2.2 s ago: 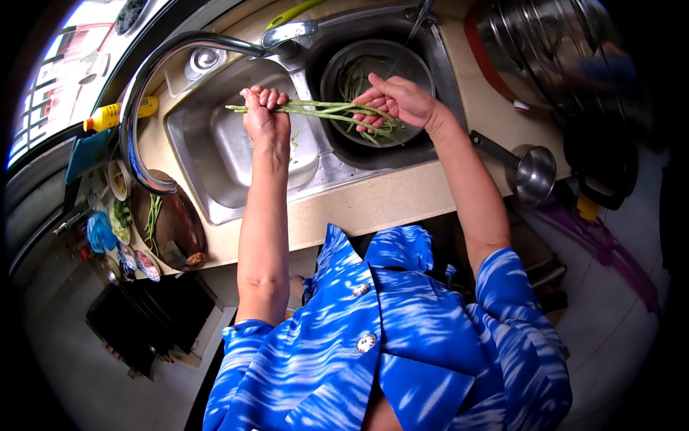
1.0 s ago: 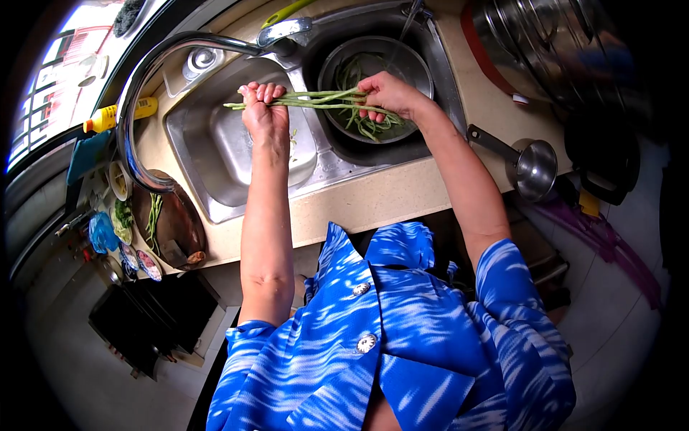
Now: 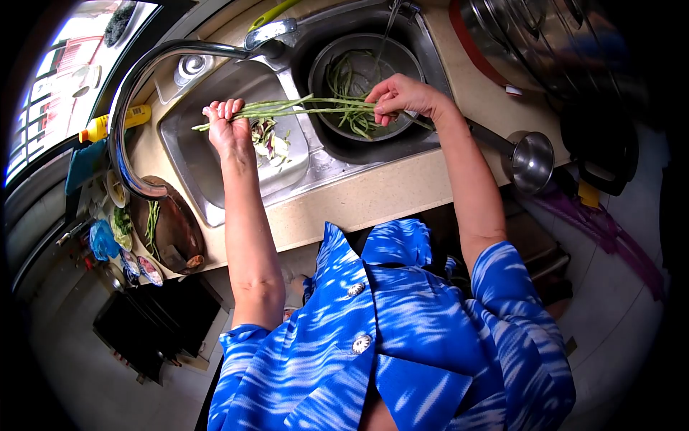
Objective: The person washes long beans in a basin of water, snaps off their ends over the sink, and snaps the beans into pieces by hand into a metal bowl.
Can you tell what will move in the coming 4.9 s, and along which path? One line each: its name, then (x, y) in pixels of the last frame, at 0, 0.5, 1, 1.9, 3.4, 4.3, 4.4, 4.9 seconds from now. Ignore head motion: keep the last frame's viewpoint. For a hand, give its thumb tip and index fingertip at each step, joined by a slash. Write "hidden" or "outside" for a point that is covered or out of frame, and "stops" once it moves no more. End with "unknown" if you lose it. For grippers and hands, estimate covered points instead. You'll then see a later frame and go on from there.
bunch of long beans: (296, 107) (285, 105) (276, 103) (242, 111) (317, 114) (355, 93) (359, 92) (362, 90)
left hand: (201, 105)/(213, 107) (189, 113)/(200, 113) (174, 113)/(186, 115) (151, 134)/(163, 135) (228, 74)/(257, 80) (386, 72)/(380, 68) (388, 75)/(383, 70) (393, 65)/(390, 61)
right hand: (375, 110)/(370, 107) (378, 110)/(373, 112) (372, 106)/(367, 108) (383, 119)/(370, 110) (386, 68)/(386, 64) (383, 90)/(392, 75) (385, 95)/(394, 80) (394, 102)/(407, 81)

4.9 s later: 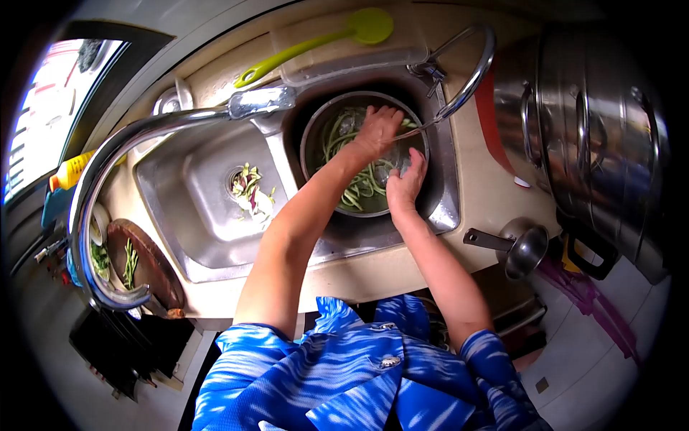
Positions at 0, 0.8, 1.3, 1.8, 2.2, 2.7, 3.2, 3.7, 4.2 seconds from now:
bunch of long beans: (361, 145) (320, 163) (161, 268) (129, 275) (131, 270) (130, 270) (123, 278) stops
bunch of long beans: hidden hidden hidden hidden hidden hidden hidden (326, 178) (341, 159)
left hand: (401, 128)/(399, 122) (275, 162)/(291, 170) (123, 291)/(128, 292) (126, 297)/(124, 296) (120, 291)/(124, 290) (121, 299)/(130, 304) (149, 275)/(159, 282) (313, 207)/(304, 214) (344, 163)/(338, 166)
right hand: (397, 169)/(414, 148) (348, 175)/(353, 168) (200, 270)/(202, 263) (110, 279)/(103, 271) (121, 260)/(113, 248) (174, 244)/(163, 238) (373, 158)/(381, 141) (369, 144)/(379, 145) (361, 172)/(367, 163)

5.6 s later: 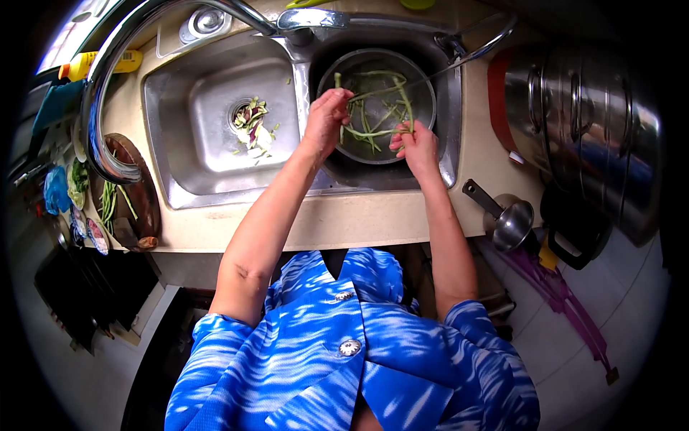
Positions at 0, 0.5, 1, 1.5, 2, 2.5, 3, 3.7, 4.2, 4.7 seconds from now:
bunch of long beans: (375, 113) (365, 113) (357, 118) (361, 135) (370, 137) (318, 146) (190, 246) (157, 297) (166, 275) (166, 279)
left hand: (342, 92)/(352, 97) (375, 121)/(379, 121) (362, 113)/(366, 112) (369, 126)/(377, 124) (371, 120)/(381, 115) (312, 96)/(327, 100) (173, 162)/(193, 159) (149, 225)/(147, 220) (197, 217)/(198, 199) (188, 221)/(186, 203)
right hand: (399, 125)/(397, 129) (372, 129)/(371, 119) (375, 131)/(386, 103) (381, 116)/(393, 120) (385, 96)/(386, 113) (394, 104)/(386, 111) (245, 148)/(255, 189) (251, 211)/(259, 212) (226, 212)/(227, 216) (233, 232)/(231, 228)

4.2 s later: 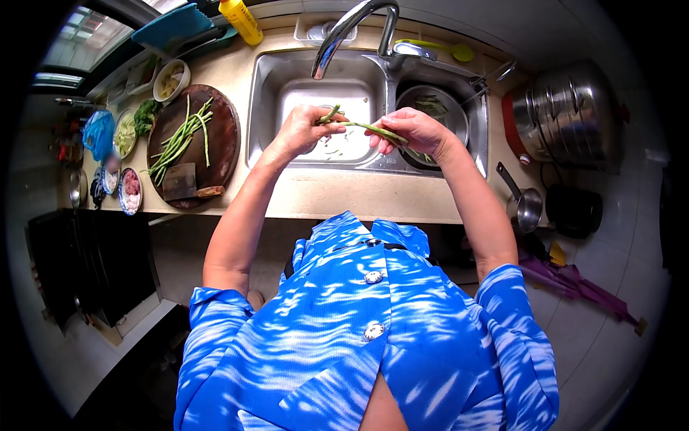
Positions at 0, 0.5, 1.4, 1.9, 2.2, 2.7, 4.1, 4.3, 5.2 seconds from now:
bunch of long beans: (350, 124) (345, 128) (329, 123) (306, 124) (296, 125) (282, 136) (269, 145) (270, 144) (402, 138)
left hand: (343, 129)/(344, 121) (328, 134)/(328, 124) (321, 133)/(318, 130) (305, 126)/(304, 123) (299, 123)/(300, 121) (285, 116)/(295, 118) (269, 118)/(271, 110) (273, 117)/(273, 109) (411, 114)/(414, 124)
right hand: (385, 119)/(371, 132) (385, 134)/(371, 141) (361, 122)/(353, 121) (374, 107)/(367, 106) (358, 115)/(347, 112) (315, 152)/(300, 155) (315, 146)/(312, 157) (302, 153)/(302, 157) (437, 152)/(430, 154)

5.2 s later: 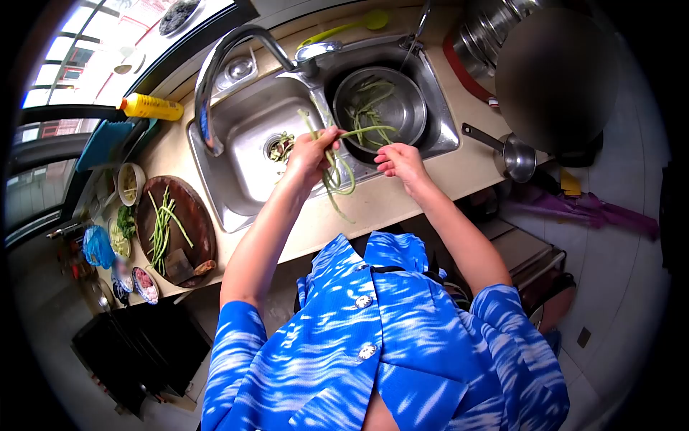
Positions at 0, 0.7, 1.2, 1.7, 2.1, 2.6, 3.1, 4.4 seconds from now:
bunch of long beans: (336, 156) (379, 110) (370, 109) (377, 85) (364, 99) (355, 97) (368, 92) (165, 241)
left hand: (333, 127)/(343, 135) (395, 120)/(395, 115) (397, 107)/(393, 88) (389, 73)/(393, 83) (368, 87)/(372, 95) (331, 76)/(347, 77) (353, 74)/(373, 77) (149, 258)/(153, 259)
right hand: (385, 147)/(379, 152) (437, 153)/(430, 158) (414, 128)/(411, 120) (380, 114)/(378, 105) (378, 129)/(381, 125) (389, 106)/(385, 107) (378, 105)/(369, 95) (166, 232)/(159, 232)

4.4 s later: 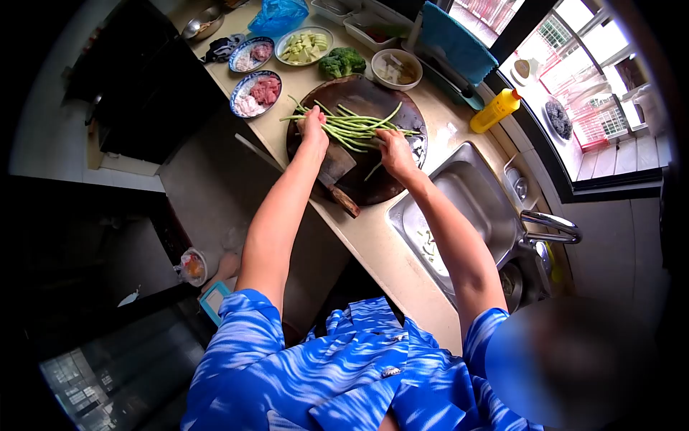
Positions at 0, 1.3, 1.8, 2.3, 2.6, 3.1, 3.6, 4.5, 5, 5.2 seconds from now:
bunch of long beans: (350, 131) (398, 151) stops
bunch of long beans: hidden (489, 277) (489, 277) (488, 276) (493, 277) (500, 280) (506, 281) (510, 296) (508, 296) (513, 301)
left hand: (315, 105)/(313, 111) (504, 297)/(511, 296) (494, 277)/(496, 269) (489, 269)/(482, 270) (487, 274)/(487, 267) (505, 282)/(505, 278) (499, 279)/(498, 276) (514, 307)/(509, 307) (515, 309)/(516, 309) (515, 310)/(517, 310)
right hand: (381, 146)/(376, 133) (536, 297)/(536, 295) (547, 294)/(548, 292) (503, 289)/(501, 290) (503, 292)/(498, 291) (515, 302)/(505, 304) (511, 300)/(514, 298) (519, 307)/(516, 310) (510, 307)/(511, 314) (517, 302)/(512, 300)

